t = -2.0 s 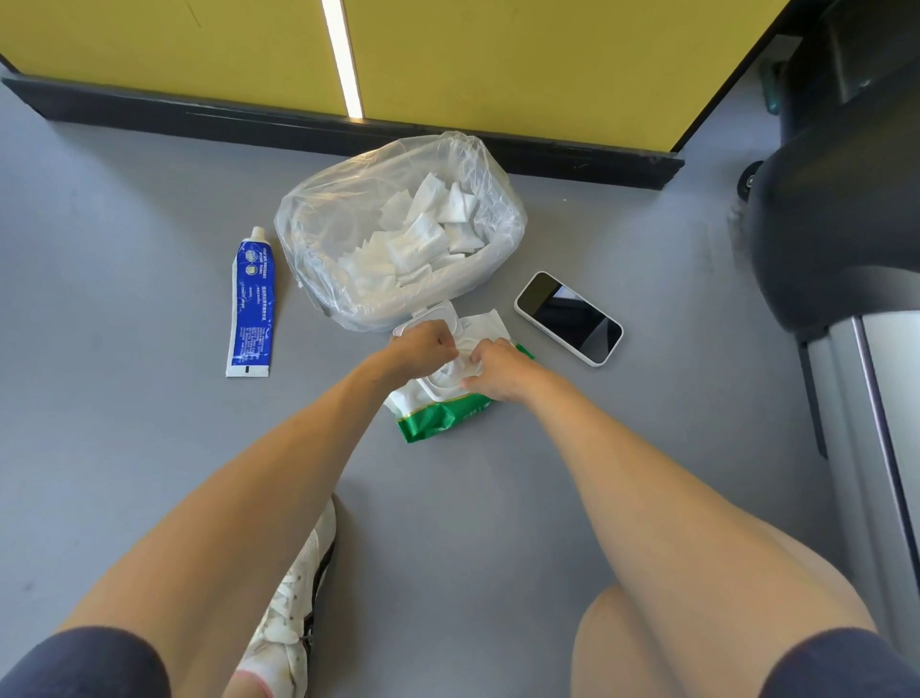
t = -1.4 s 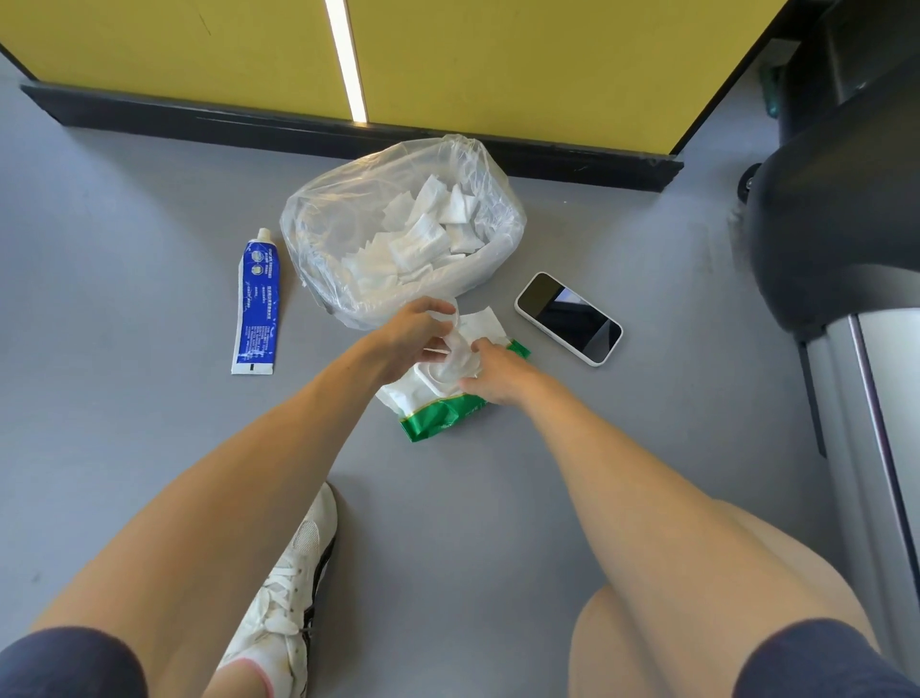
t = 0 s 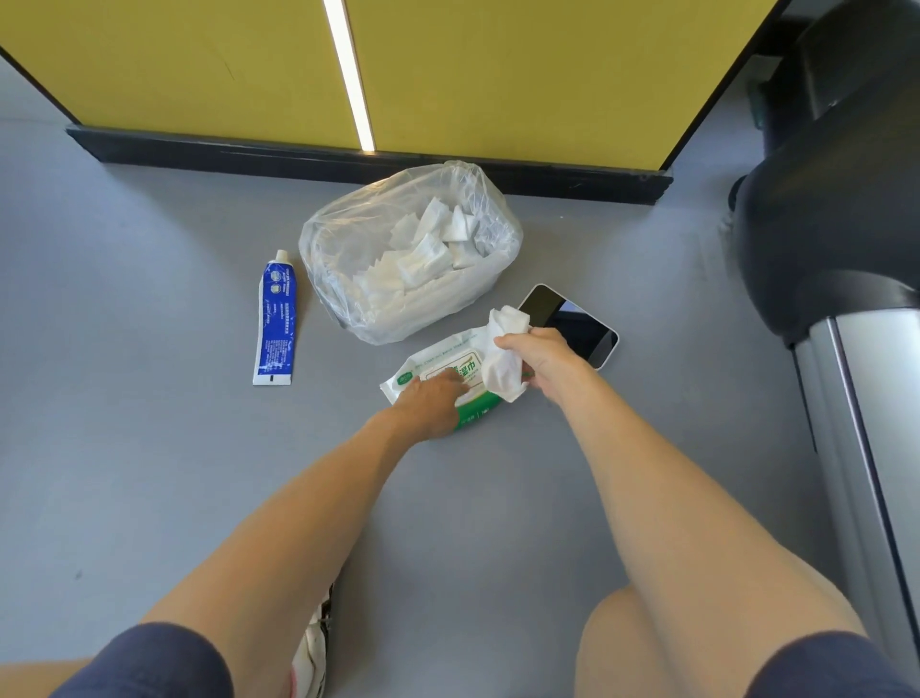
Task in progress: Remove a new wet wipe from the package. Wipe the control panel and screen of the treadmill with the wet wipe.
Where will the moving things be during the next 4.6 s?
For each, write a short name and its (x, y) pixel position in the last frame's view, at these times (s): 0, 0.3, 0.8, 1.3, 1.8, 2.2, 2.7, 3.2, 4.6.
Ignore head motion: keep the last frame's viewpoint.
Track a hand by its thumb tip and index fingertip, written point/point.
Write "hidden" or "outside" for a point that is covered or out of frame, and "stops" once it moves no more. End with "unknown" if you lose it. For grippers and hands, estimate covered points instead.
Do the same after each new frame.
white wet wipe: (505, 353) (508, 285) hidden hidden hidden hidden hidden hidden hidden
left hand: (447, 403)/(468, 378) (505, 259)/(506, 283) unknown
right hand: (495, 345)/(502, 336) (493, 285)/(501, 279) unknown

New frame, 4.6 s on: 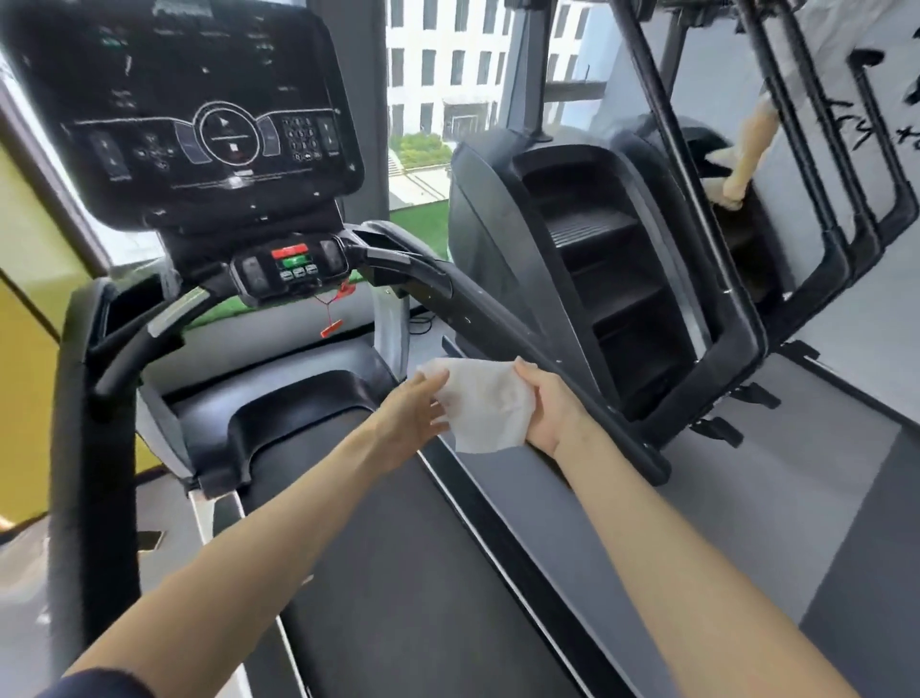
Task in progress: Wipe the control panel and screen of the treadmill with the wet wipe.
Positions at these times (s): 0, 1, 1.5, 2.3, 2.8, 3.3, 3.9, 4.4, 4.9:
white wet wipe: (483, 404) (352, 216) (300, 198) (306, 197) (297, 214) (291, 224) (220, 245) (243, 261) (272, 248)
left hand: (450, 371)/(462, 380) (326, 205)/(322, 206) (290, 177)/(294, 189) (290, 200)/(293, 203) (270, 203)/(286, 195) (279, 222)/(278, 216) (212, 253)/(208, 249) (252, 280)/(245, 270) (275, 267)/(276, 257)
right hand: (510, 361)/(495, 372) (374, 182)/(374, 199) (317, 183)/(318, 178) (321, 201)/(316, 189) (293, 205)/(302, 205) (286, 214)/(293, 217) (314, 220)/(310, 229) (349, 253)/(335, 229) (352, 256)/(339, 233)

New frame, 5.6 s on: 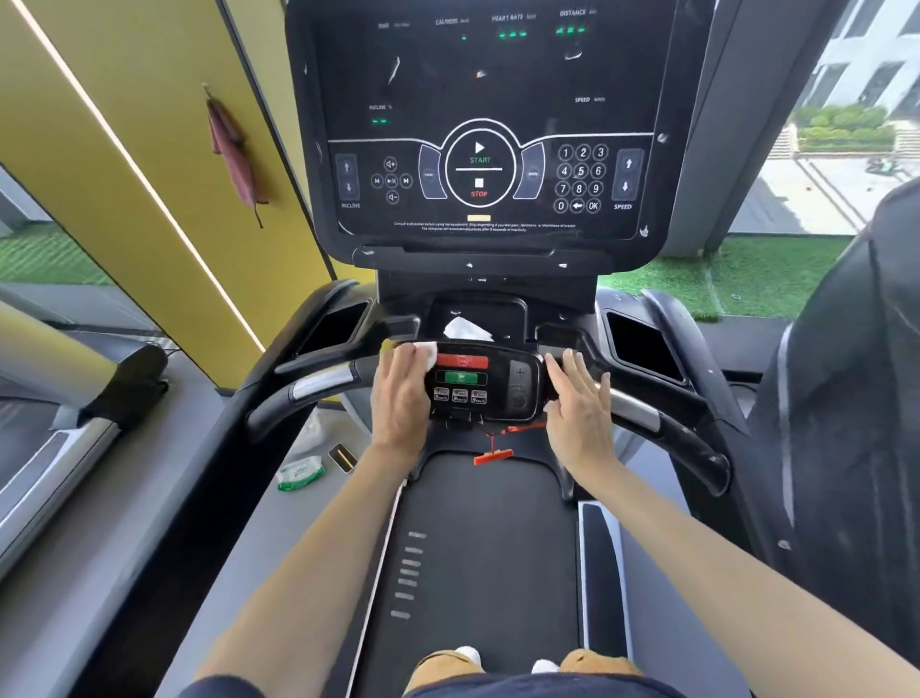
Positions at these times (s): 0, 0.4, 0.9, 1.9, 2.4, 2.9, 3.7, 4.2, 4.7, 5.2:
white wet wipe: (425, 354) (530, 365) (534, 371) (486, 419) (441, 408) (400, 412) (430, 429) (477, 421) (564, 393) (650, 405)
left hand: (413, 368)/(427, 359) (531, 382)/(536, 371) (520, 385)/(536, 381) (465, 423)/(483, 421) (421, 408)/(433, 410) (372, 417)/(392, 420) (398, 443)/(424, 437) (451, 428)/(475, 421) (555, 398)/(558, 404) (625, 436)/(643, 415)
right hand: (562, 401)/(554, 350) (568, 404)/(562, 355) (574, 421)/(560, 362) (563, 430)/(560, 364) (526, 429)/(514, 358) (516, 434)/(492, 363) (532, 433)/(508, 370) (554, 422)/(528, 381) (631, 436)/(617, 386) (655, 461)/(662, 413)

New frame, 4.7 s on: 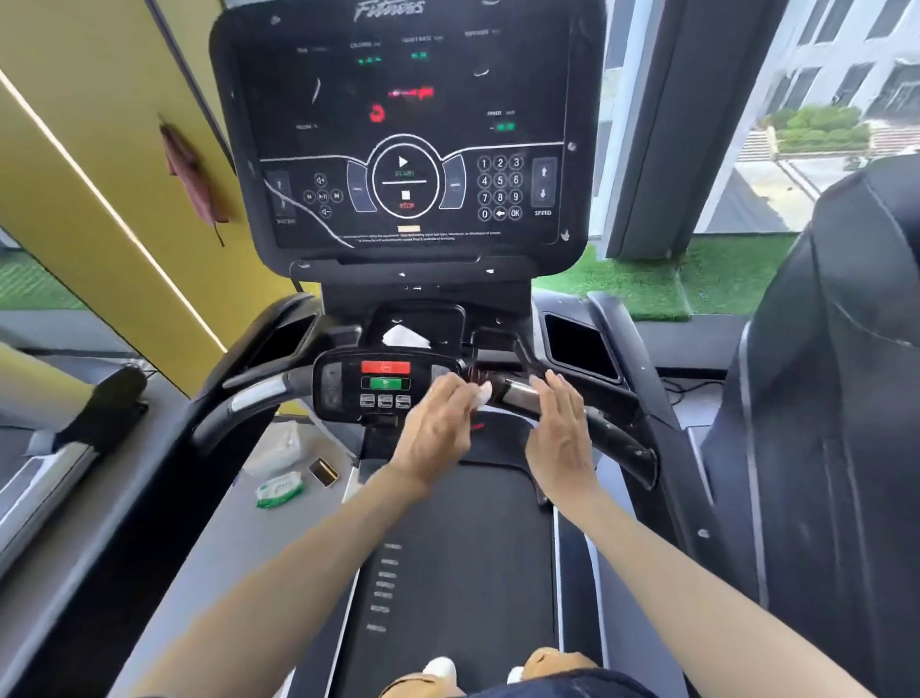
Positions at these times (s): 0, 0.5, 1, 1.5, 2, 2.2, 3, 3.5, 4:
white wet wipe: (480, 393) (570, 402) (598, 421) (634, 452) (651, 465) (629, 446) (642, 459) (593, 489) (623, 473)
left hand: (472, 399)/(474, 404) (549, 433)/(563, 412) (575, 436)/(587, 422) (610, 468)/(616, 455) (627, 473)/(638, 465) (604, 445)/(614, 443) (631, 487)/(642, 480) (575, 493)/(589, 495) (620, 486)/(628, 476)
right hand: (554, 434)/(539, 385) (580, 457)/(585, 409) (650, 504)/(674, 458) (663, 503)/(686, 460) (665, 523)/(675, 472) (665, 521)/(678, 471) (705, 514)/(710, 445) (696, 518)/(697, 449) (689, 517)/(687, 457)

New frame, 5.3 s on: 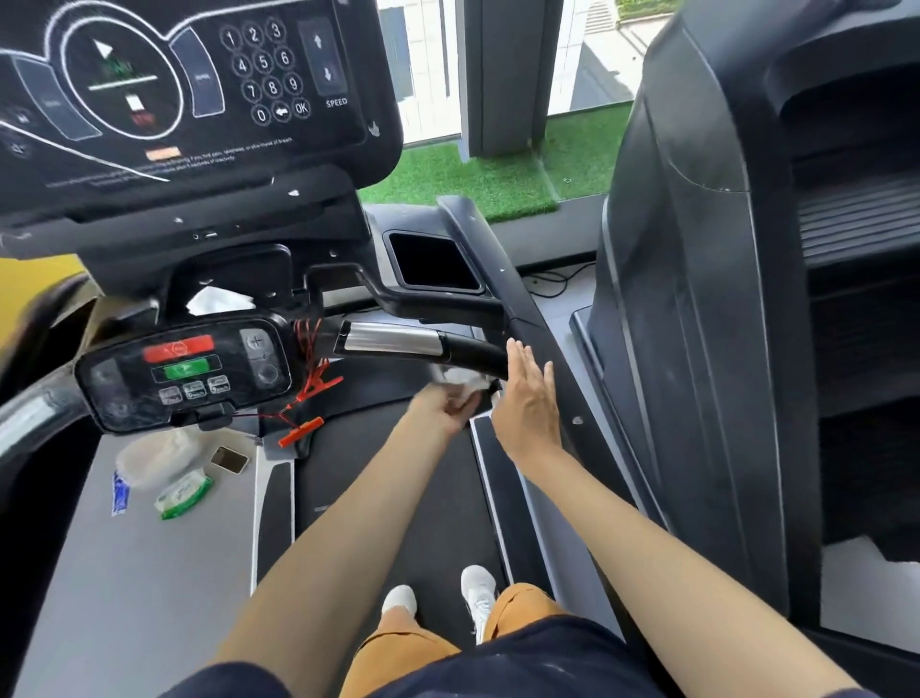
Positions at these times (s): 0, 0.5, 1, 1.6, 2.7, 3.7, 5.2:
white wet wipe: (464, 381) (367, 370) (321, 373) (370, 317) (349, 323) (526, 359) (190, 418)
left hand: (462, 397)/(464, 385) (368, 382)/(357, 362) (297, 365)/(315, 379) (349, 343)/(362, 351) (322, 351)/(350, 336) (498, 373)/(507, 382) (135, 446)/(185, 417)
right hand: (514, 394)/(520, 336) (467, 386)/(448, 327) (417, 385)/(384, 329) (405, 366)/(380, 324) (442, 364)/(414, 322) (537, 415)/(527, 399) (281, 435)/(274, 429)

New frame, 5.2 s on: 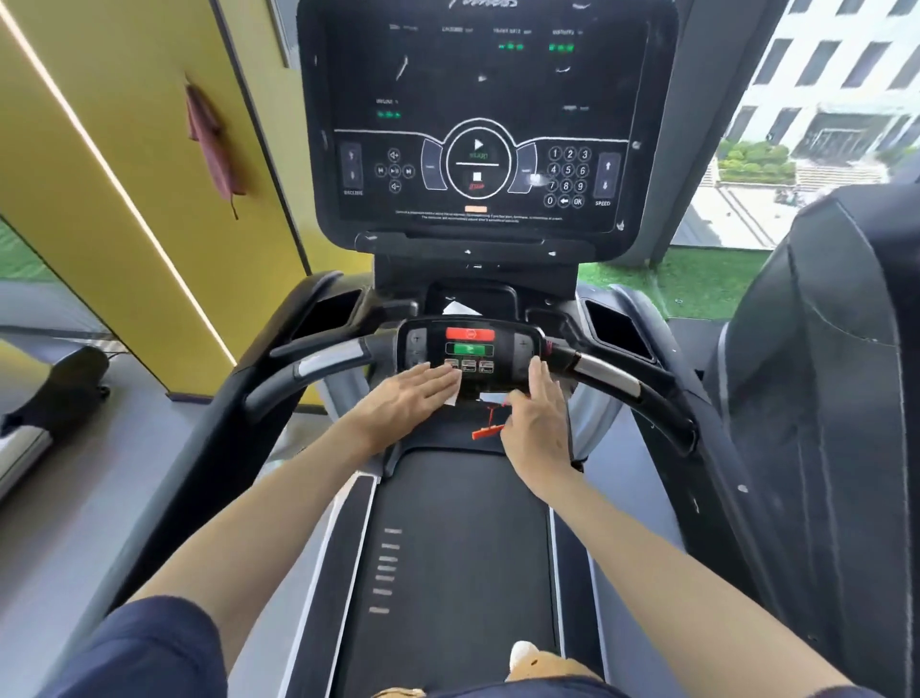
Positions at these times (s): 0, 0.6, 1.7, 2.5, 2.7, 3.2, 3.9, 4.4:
white wet wipe: (453, 387) (367, 369) (356, 241) (362, 239) (380, 247) (357, 239) (409, 240) (420, 245)
left hand: (412, 395)/(449, 385) (355, 367)/(367, 371) (343, 258)/(352, 246) (353, 266)/(362, 249) (364, 264)/(379, 252) (354, 254)/(361, 239) (400, 256)/(410, 243) (409, 259)/(422, 246)
right hand: (520, 418)/(513, 413) (497, 376)/(483, 365) (452, 276)/(438, 243) (454, 278)/(439, 245) (453, 279)/(439, 245) (456, 277)/(438, 244) (481, 273)/(463, 235) (515, 279)/(506, 246)

